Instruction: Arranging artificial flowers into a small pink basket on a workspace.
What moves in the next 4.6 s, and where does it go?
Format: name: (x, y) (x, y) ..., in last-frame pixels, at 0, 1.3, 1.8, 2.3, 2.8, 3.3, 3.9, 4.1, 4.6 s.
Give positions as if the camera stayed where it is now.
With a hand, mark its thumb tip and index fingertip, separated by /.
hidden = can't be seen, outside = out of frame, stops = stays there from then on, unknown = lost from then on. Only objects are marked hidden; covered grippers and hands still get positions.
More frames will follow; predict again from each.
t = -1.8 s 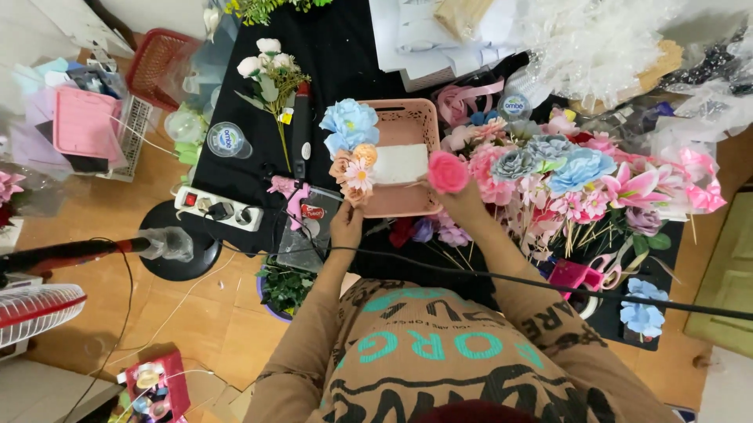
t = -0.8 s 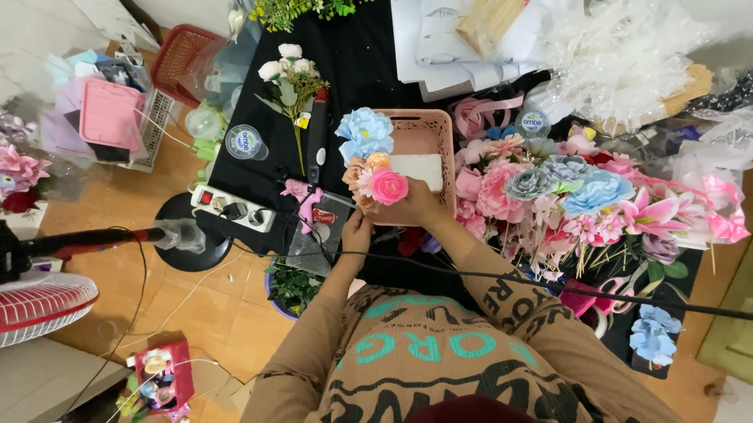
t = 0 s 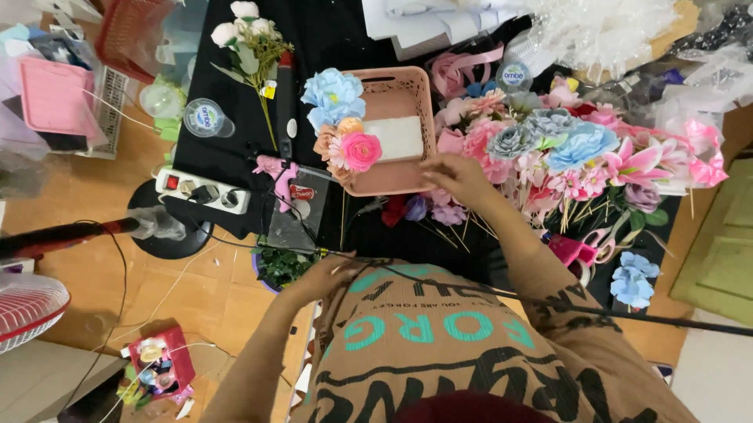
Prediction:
red gerbera flower: (394, 210) (466, 158) (439, 130) (447, 148) (424, 201) (426, 202) (417, 214) (417, 214) (417, 197)
left hand: (353, 268)/(354, 250) (374, 203)/(376, 199) (376, 198)/(385, 194) (373, 193)/(382, 200) (375, 193)/(383, 200) (376, 192)/(387, 196) (385, 199)/(390, 198) (391, 200)/(398, 193) (399, 196)/(408, 189)
right hand: (422, 178)/(419, 168) (437, 179)/(449, 171) (429, 148)/(436, 144) (429, 164)/(436, 154) (416, 195)/(412, 184) (420, 193)/(415, 191) (422, 192)/(407, 188) (422, 201)/(406, 192) (423, 195)/(416, 188)

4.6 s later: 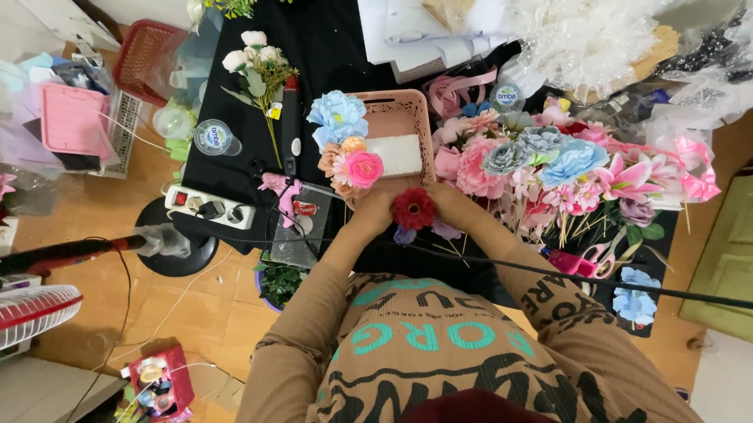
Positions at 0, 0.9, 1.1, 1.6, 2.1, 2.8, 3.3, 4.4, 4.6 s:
red gerbera flower: (413, 209) (423, 214) (428, 203) (423, 215) (419, 230) stops
left hand: (395, 208)/(404, 202) (407, 198)/(414, 191) (412, 197)/(417, 191) (414, 191)/(419, 186) (394, 197)/(397, 192) (395, 190)/(407, 177) (386, 186)/(399, 162) (385, 193)/(399, 167) (382, 195)/(399, 170)

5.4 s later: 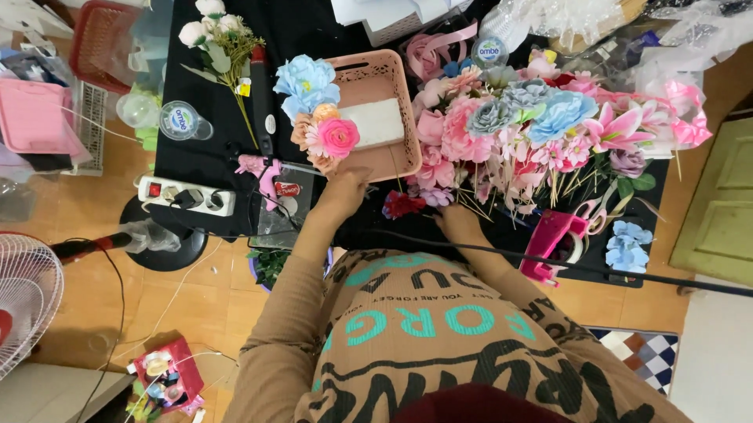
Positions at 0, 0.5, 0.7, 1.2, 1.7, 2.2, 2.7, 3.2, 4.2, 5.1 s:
dusty pink rose: hidden hidden hidden (404, 99) (342, 105) (327, 101) stops
purple rose: (388, 209) (388, 209) (388, 209) (388, 209) (388, 209) (388, 209) (388, 209) (388, 209) (388, 209) (383, 187)
left hand: (364, 185)/(371, 179) (367, 186)/(373, 177) (367, 186)/(375, 178) (363, 185)/(375, 179) (363, 185)/(377, 179) (361, 184)/(375, 181) (361, 185)/(377, 180) (364, 185)/(376, 181) (366, 186)/(375, 181) (330, 172)/(336, 161)
right hand: (436, 216)/(439, 214) (460, 217)/(455, 217) (470, 193)/(467, 186) (377, 118)/(380, 117) (343, 114)/(345, 112) (336, 112)/(336, 110) (334, 113)/(333, 111) (427, 148)/(422, 139) (415, 220)/(416, 214) (374, 190)/(374, 177)

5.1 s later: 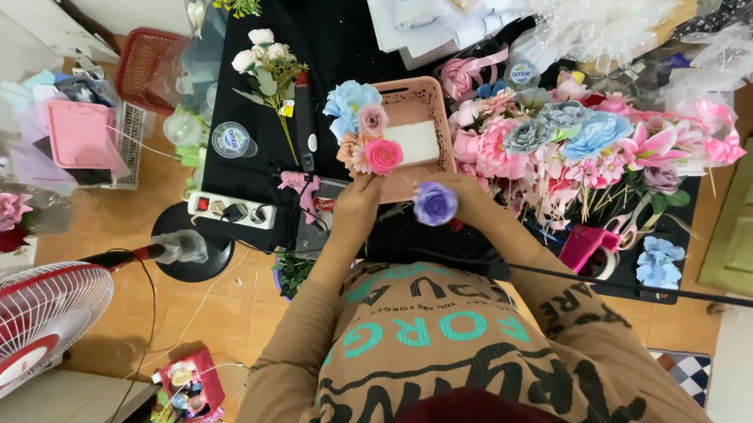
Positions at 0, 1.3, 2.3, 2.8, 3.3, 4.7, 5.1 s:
pink plastic basket: (399, 141) (399, 142) (398, 144) (398, 145) (399, 145) (409, 153) (408, 157)
purple rose: (435, 203) (390, 188) (382, 187) (383, 185) (383, 179) (379, 192) (379, 192)
left hand: (376, 188)/(381, 178) (382, 199)/(384, 204) (382, 202)/(383, 210) (381, 204)/(384, 212) (384, 202)/(385, 214) (382, 215)/(387, 215) (380, 217)/(388, 216)
right hand: (421, 205)/(422, 193) (392, 184)/(394, 180) (387, 177)/(385, 174) (388, 178)/(389, 176) (389, 172)/(386, 167) (486, 231)/(486, 214) (492, 216)/(485, 204)

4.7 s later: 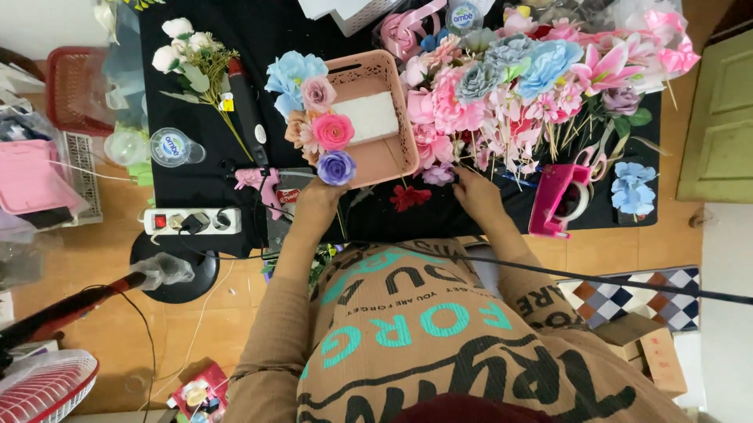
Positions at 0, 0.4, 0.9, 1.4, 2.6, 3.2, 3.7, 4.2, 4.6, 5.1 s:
grey-blue rose: (479, 81) (479, 81) (479, 81) (478, 79) (360, 86) (329, 100) (328, 103) (331, 104) (328, 99) (336, 103)
right hand: (455, 187)/(452, 169) (458, 170)/(449, 159) (521, 109)/(524, 106) (478, 108)/(483, 96) (353, 92)/(365, 101) (322, 98)/(332, 100) (330, 104)/(336, 103) (333, 106)/(329, 96) (340, 107)/(332, 94) (514, 68)/(515, 61)

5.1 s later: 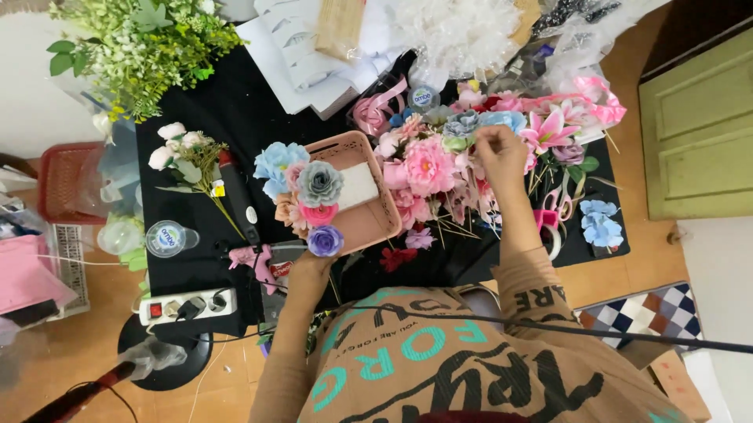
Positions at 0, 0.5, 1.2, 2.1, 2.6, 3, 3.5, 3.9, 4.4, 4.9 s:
grey-blue rose: (462, 123) (455, 130) (512, 116) (343, 229) (340, 229) (335, 225) (337, 220) (334, 219) (335, 233) (335, 233)
left hand: (336, 261)/(336, 260) (337, 259)/(340, 257) (337, 260)/(338, 259) (336, 261)/(339, 259) (335, 261)/(331, 263) (335, 261)/(329, 264) (329, 250)/(326, 256) (331, 248)/(328, 255) (336, 254)/(325, 254) (336, 259)/(318, 258)
right hand: (472, 141)/(472, 136) (459, 155)/(461, 147) (464, 138)/(468, 138) (339, 234)/(340, 219) (339, 232)/(337, 217) (333, 227)/(330, 217) (332, 224)/(335, 216) (330, 223)/(330, 214) (371, 215)/(360, 204) (476, 176)/(475, 165)

